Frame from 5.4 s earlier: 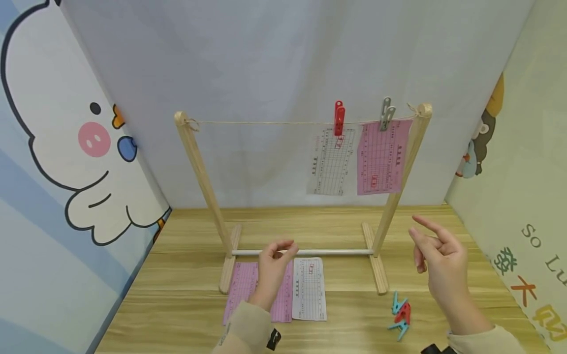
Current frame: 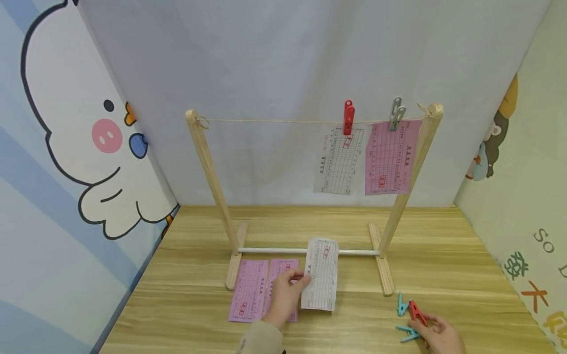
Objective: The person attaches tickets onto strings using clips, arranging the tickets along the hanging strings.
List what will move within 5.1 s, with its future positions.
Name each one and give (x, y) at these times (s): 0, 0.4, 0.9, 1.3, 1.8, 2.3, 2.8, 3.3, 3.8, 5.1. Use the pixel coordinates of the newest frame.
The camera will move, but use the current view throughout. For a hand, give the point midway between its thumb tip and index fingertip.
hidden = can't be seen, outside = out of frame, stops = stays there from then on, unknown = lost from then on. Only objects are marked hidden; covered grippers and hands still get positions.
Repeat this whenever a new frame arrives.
white paper ticket: (321, 274) (317, 264) (312, 256) (308, 249) (303, 240) (300, 223) (298, 206) (300, 194) (302, 182) (301, 167)
red plastic clip: (416, 313) (422, 306) (421, 313) (422, 307) (423, 299) (422, 286) (419, 265) (414, 246) (407, 215) (343, 127)
left hand: (305, 269) (300, 260) (296, 252) (292, 247) (286, 239) (282, 224) (279, 209) (281, 198) (283, 188) (281, 174)

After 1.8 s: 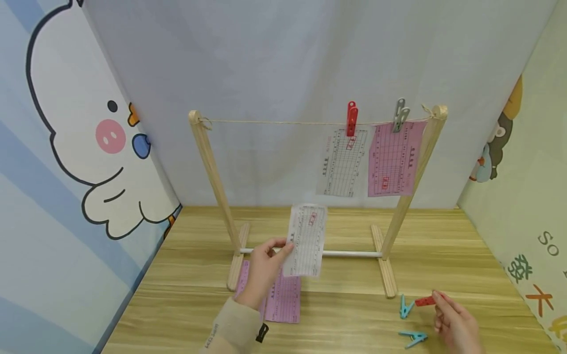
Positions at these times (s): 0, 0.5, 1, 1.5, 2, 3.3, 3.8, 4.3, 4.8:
white paper ticket: (306, 241) (302, 225) (300, 207) (302, 195) (303, 183) (302, 168) stops
red plastic clip: (426, 301) (425, 289) (422, 267) (417, 248) (411, 217) (346, 128) (319, 109) (306, 118) (307, 122)
left hand: (288, 240) (284, 225) (281, 210) (283, 199) (285, 189) (283, 175) stops
right hand: (420, 285) (416, 272) (415, 252) (410, 232) (406, 203) (337, 114) (308, 98) (292, 107) (292, 112)

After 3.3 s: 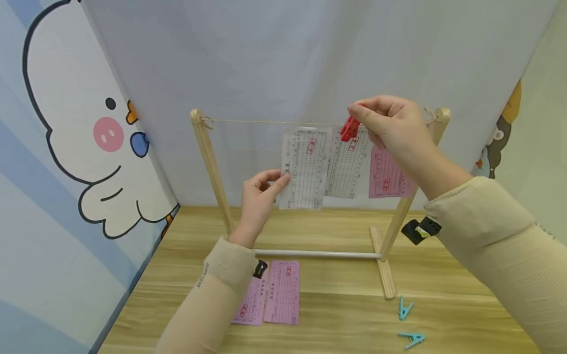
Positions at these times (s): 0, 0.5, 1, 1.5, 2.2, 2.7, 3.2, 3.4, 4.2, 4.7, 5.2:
red plastic clip: (350, 129) (323, 109) (309, 118) (310, 122) (309, 128) (310, 122) stops
left hand: (285, 176) (286, 174) (285, 173) (286, 173) (288, 175) (288, 174) (285, 171) (281, 171) (272, 192) (270, 211) (269, 232)
right hand: (340, 115) (312, 98) (295, 107) (294, 112) (295, 117) (295, 114) (302, 109) (309, 110) (354, 155) (375, 192) (385, 216)

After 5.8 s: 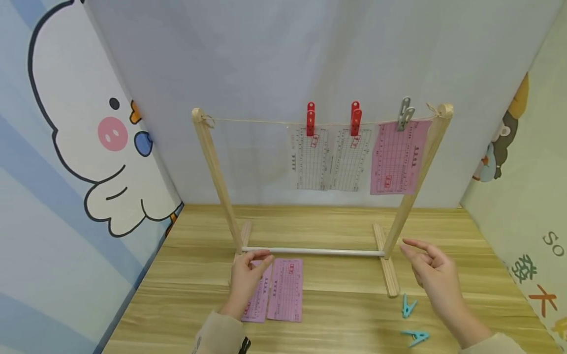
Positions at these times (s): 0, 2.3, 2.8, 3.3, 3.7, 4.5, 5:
pink paper ticket: (285, 290) (292, 292) (295, 293) (296, 294) (297, 295) (301, 299) (300, 300)
light blue plastic clip: (417, 337) (417, 337) (414, 336) (411, 335) (409, 334) (394, 325) (391, 327)
left hand: (269, 251) (292, 300) (289, 292) (286, 286) (283, 287) (285, 291) (284, 292)
right hand: (392, 241) (392, 324) unknown

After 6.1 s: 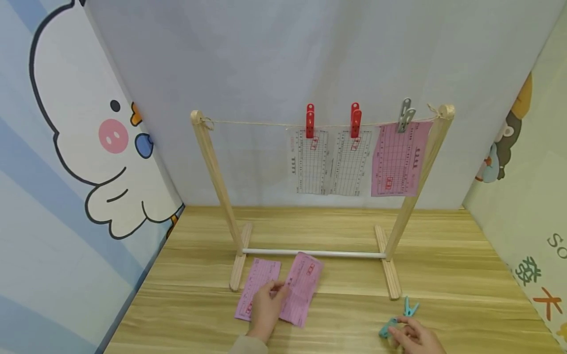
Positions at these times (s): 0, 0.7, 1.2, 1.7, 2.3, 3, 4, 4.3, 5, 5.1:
pink paper ticket: (300, 289) (292, 264) (286, 248) (280, 234) (276, 216) (269, 197) (266, 175) (265, 172) (268, 167) (267, 167)
light blue plastic clip: (388, 328) (382, 314) (375, 299) (372, 280) (365, 250) (355, 220) (325, 161) (314, 145) (272, 120) (268, 119)
left hand: (284, 279) (275, 259) (266, 244) (262, 233) (256, 217) (249, 200) (247, 182) (247, 178) (250, 173) (249, 173)
right hand: (382, 315) (378, 297) (371, 285) (370, 267) (364, 241) (352, 210) (323, 157) (311, 138) (270, 112) (264, 111)

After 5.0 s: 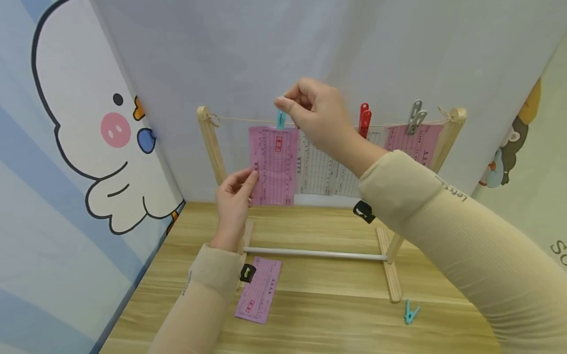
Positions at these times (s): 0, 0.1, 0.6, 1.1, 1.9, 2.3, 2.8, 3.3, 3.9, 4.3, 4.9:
light blue plastic clip: (281, 118) (276, 117) (273, 118) (272, 124) (270, 115) stops
left hand: (254, 172) (254, 171) (253, 169) (253, 169) (252, 167) (249, 169) (256, 195) (257, 211) (257, 229) (256, 239) (254, 259)
right hand: (278, 110) (273, 109) (266, 111) (265, 117) (263, 116) (273, 126) (316, 155) (356, 183) (393, 217) (408, 239) (415, 262)

